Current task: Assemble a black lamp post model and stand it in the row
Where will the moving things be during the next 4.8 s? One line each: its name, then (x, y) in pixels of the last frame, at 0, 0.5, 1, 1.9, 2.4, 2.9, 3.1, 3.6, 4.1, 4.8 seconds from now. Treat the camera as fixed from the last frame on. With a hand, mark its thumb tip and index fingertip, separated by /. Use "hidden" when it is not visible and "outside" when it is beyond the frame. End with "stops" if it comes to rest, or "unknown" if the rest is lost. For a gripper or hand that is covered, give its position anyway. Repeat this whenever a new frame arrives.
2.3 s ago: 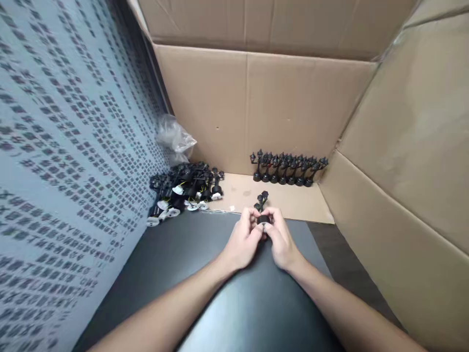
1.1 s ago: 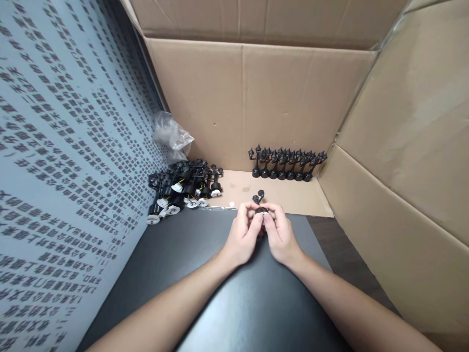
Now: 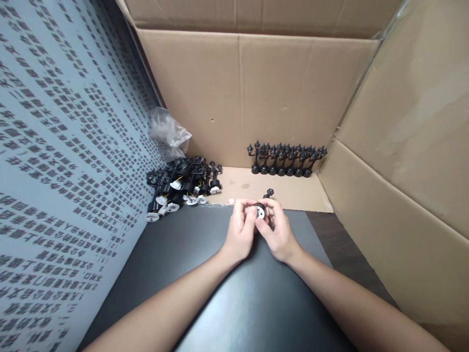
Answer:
left hand: (255, 209)/(255, 207) (253, 206)/(255, 207) (269, 218)/(261, 216) (261, 215)/(261, 206) (257, 211)/(259, 209) (258, 212)/(259, 213) (259, 213)/(259, 215) (261, 215)/(264, 212) (262, 215)/(263, 209) (261, 211)/(263, 198)
right hand: (257, 220)/(259, 204) (261, 218)/(258, 198) (275, 209)/(266, 201) (269, 212)/(259, 200) (262, 217)/(256, 202) (262, 217)/(255, 204) (264, 217)/(254, 208) (266, 215)/(257, 206) (268, 211)/(258, 203) (266, 213)/(263, 194)

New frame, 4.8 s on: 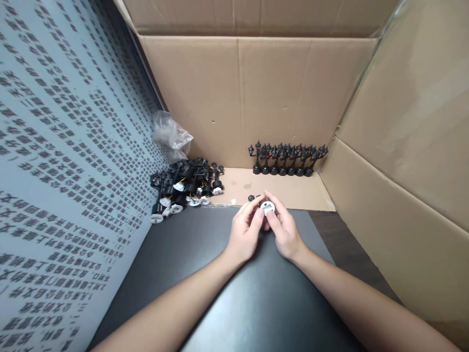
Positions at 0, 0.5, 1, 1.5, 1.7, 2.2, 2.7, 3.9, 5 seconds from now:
black lamp post model with white base underside: (265, 205) (265, 209) (262, 210) (262, 207) (262, 207) (261, 205) (259, 204) (260, 200) (283, 189)
left hand: (263, 211)/(265, 197) (263, 210)/(268, 206) (265, 214)/(268, 210) (263, 212)/(267, 206) (259, 211)/(265, 205) (259, 211)/(263, 206) (259, 212)/(261, 206) (260, 213)/(263, 203) (250, 204)/(253, 196)
right hand: (268, 213)/(264, 194) (271, 212)/(262, 196) (272, 211)/(260, 203) (270, 210)/(260, 200) (269, 213)/(261, 197) (267, 213)/(258, 198) (267, 211)/(256, 200) (268, 212)/(258, 198) (275, 199)/(282, 205)

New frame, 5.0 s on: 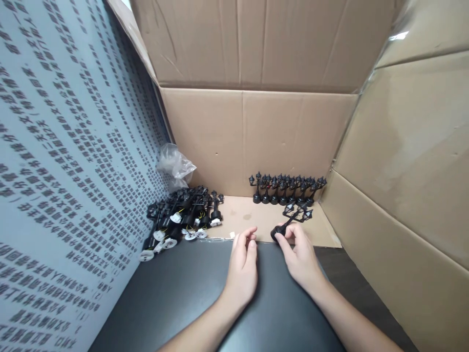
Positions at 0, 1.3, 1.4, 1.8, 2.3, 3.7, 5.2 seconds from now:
black lamp post model with white base underside: (287, 223) (288, 218) (291, 218) (321, 204) (321, 200) (324, 197) (327, 201)
left hand: (253, 240)/(256, 229) (265, 246)/(269, 246) (265, 246)/(270, 246) (267, 248)/(271, 248) (269, 249)/(273, 250) (269, 252)/(274, 253) (233, 236)/(237, 222)
right hand: (280, 234)/(287, 241) (284, 232)/(284, 224) (288, 230)/(287, 222) (318, 217)/(316, 207) (317, 214)/(323, 203) (309, 216)/(317, 204) (254, 265)/(260, 271)

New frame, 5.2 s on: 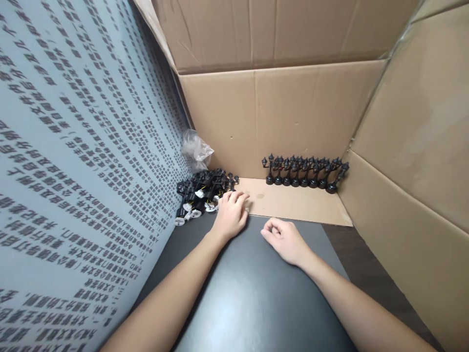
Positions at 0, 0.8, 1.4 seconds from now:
left hand: (245, 209)/(249, 198) (233, 201)/(239, 190) (235, 200)/(240, 192)

